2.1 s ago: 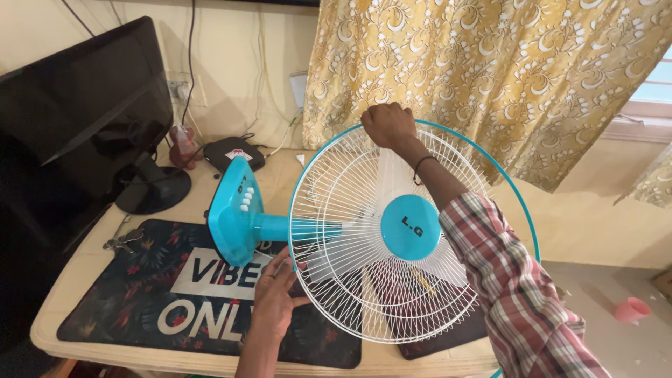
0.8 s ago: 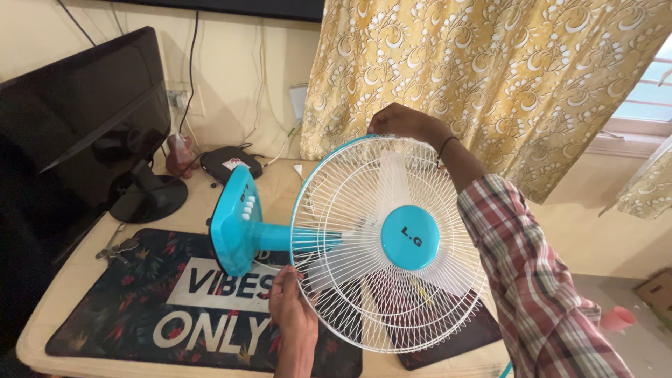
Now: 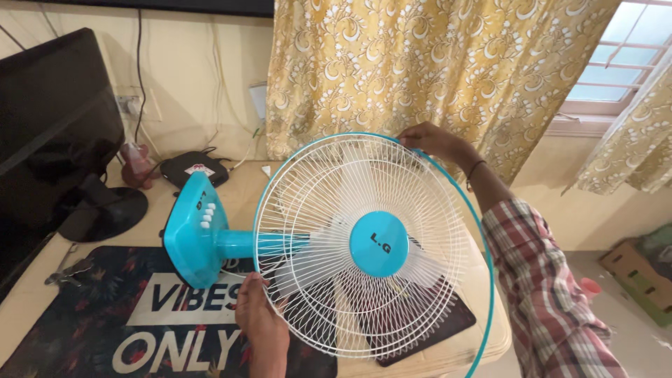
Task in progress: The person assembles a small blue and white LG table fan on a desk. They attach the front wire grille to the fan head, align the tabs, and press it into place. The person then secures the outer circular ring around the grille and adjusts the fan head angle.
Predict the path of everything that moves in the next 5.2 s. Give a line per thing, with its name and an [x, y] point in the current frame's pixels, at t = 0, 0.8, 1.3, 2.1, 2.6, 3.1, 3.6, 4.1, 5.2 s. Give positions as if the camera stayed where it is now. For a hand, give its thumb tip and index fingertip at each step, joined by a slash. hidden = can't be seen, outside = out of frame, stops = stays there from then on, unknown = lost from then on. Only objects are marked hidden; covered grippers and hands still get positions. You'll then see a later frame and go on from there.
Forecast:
blue plastic grille ring: [383, 136] [371, 124] [369, 124] [367, 128] [373, 130] [382, 133] [388, 135] [390, 137] [420, 151]
right hand: [402, 145]/[399, 145] [389, 128]/[384, 130] [385, 114]/[388, 134] [389, 128]/[393, 139] [402, 137]/[398, 136] [410, 144]/[403, 142] [415, 146]/[406, 143] [425, 146]/[413, 145] [464, 215]/[457, 206]

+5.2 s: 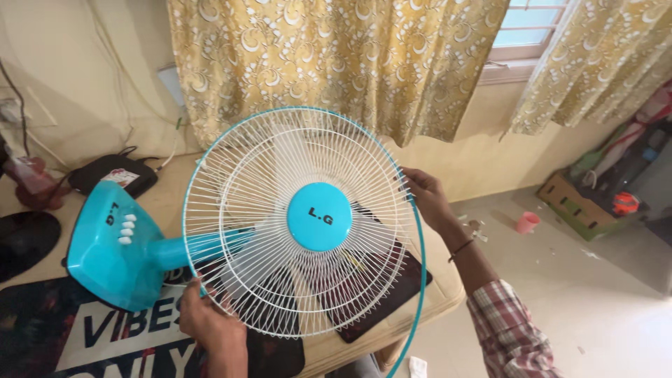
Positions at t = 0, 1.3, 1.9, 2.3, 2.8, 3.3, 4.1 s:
blue and white table fan: [273, 226] [265, 213] [264, 210] [265, 211] [267, 217] [265, 215] [263, 211]
blue plastic grille ring: [352, 121] [374, 144] [378, 147] [384, 150] [378, 164] [386, 164] [392, 172]
left hand: [194, 279]/[197, 279] [187, 250]/[193, 254] [190, 249]/[197, 247] [191, 252]/[196, 248] [194, 252]/[193, 246] [193, 247]/[192, 244] [191, 244]/[192, 245]
right hand: [405, 180]/[398, 171] [401, 219]/[397, 207] [403, 233]/[399, 220] [403, 237]/[401, 227] [398, 236]/[390, 218] [397, 243]/[391, 232] [386, 256]/[392, 232]

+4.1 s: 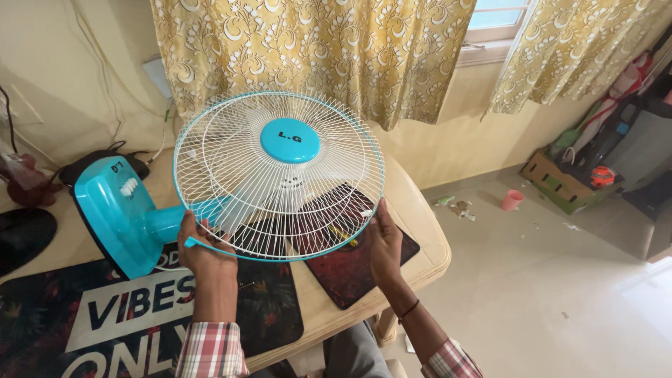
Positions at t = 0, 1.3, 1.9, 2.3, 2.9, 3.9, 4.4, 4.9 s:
blue plastic grille ring: [374, 142] [364, 152] [361, 158] [361, 158] [363, 159] [367, 164] stops
left hand: [189, 216]/[190, 219] [184, 213]/[189, 212] [182, 215]/[189, 213] [182, 220]/[190, 209] [188, 222]/[192, 213] [191, 225]/[194, 221] [200, 242]/[196, 223] [210, 237]/[199, 226]
right hand: [372, 221]/[378, 199] [311, 261]/[304, 255] [295, 263]/[286, 257] [293, 258]/[289, 250] [295, 256]/[293, 246] [299, 253]/[297, 249] stops

